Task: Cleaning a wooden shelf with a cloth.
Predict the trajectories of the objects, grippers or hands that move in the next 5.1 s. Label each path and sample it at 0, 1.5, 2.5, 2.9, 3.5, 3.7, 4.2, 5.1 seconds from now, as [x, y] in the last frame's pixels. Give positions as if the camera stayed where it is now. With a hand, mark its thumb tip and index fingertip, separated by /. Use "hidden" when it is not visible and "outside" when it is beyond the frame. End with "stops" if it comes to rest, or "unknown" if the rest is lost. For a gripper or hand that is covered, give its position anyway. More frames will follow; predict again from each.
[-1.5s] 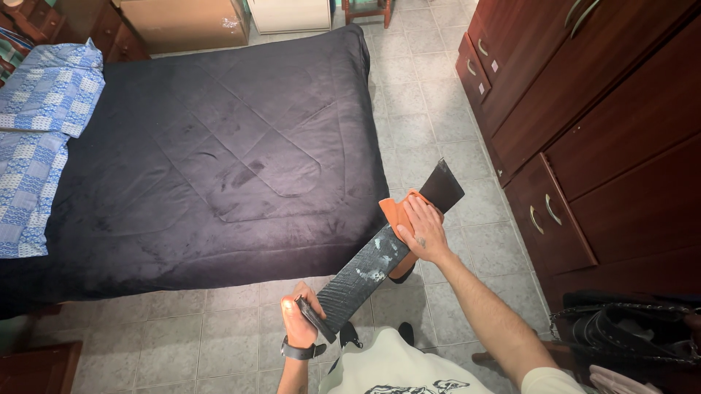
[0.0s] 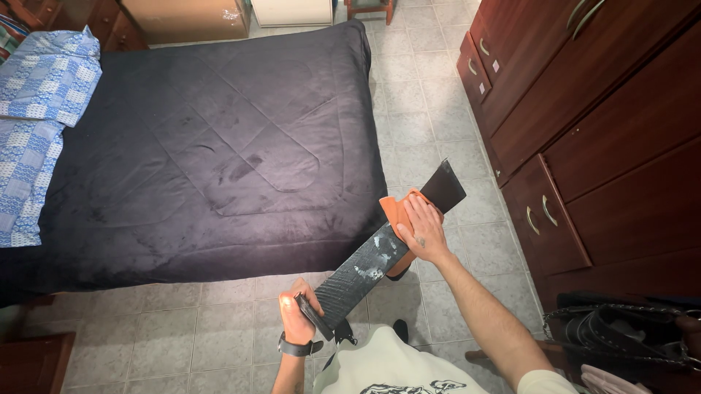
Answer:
black wooden shelf: [379, 255] [380, 255] [375, 257] [377, 258] [383, 256] [392, 251] [374, 259] [405, 255]
orange cloth: [405, 218] [406, 218] [406, 222] [408, 224] [344, 289] [369, 262] [409, 222] [353, 287]
left hand: [284, 300]/[314, 311] [287, 300]/[313, 312] [281, 303]/[309, 312] [282, 303]/[309, 312] [286, 305]/[315, 314] [285, 305]/[312, 314] [274, 297]/[303, 309] [335, 293]/[333, 296]
right hand: [399, 226]/[407, 201] [399, 227]/[407, 201] [399, 238]/[403, 206] [394, 245]/[402, 209] [330, 317]/[319, 286] [366, 284]/[363, 250] [394, 236]/[399, 209] [333, 353]/[320, 287]

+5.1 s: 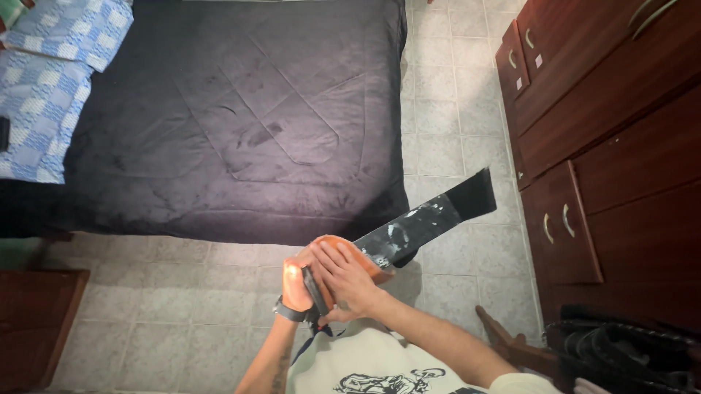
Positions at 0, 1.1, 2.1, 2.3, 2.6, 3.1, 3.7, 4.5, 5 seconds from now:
black wooden shelf: [400, 238] [376, 236] [380, 238] [387, 232] [385, 234] stops
orange cloth: [345, 263] [408, 211] [424, 206] [380, 229] [342, 260] [420, 203] stops
left hand: [325, 270]/[324, 271] [276, 263]/[303, 276] [278, 261]/[303, 276] [280, 261]/[305, 277] [282, 262]/[305, 278] [277, 265]/[302, 279] stops
right hand: [319, 325]/[311, 260] [385, 219]/[398, 192] [399, 215]/[411, 189] [354, 246]/[359, 216] [318, 281]/[309, 251] [403, 210]/[413, 185] unknown

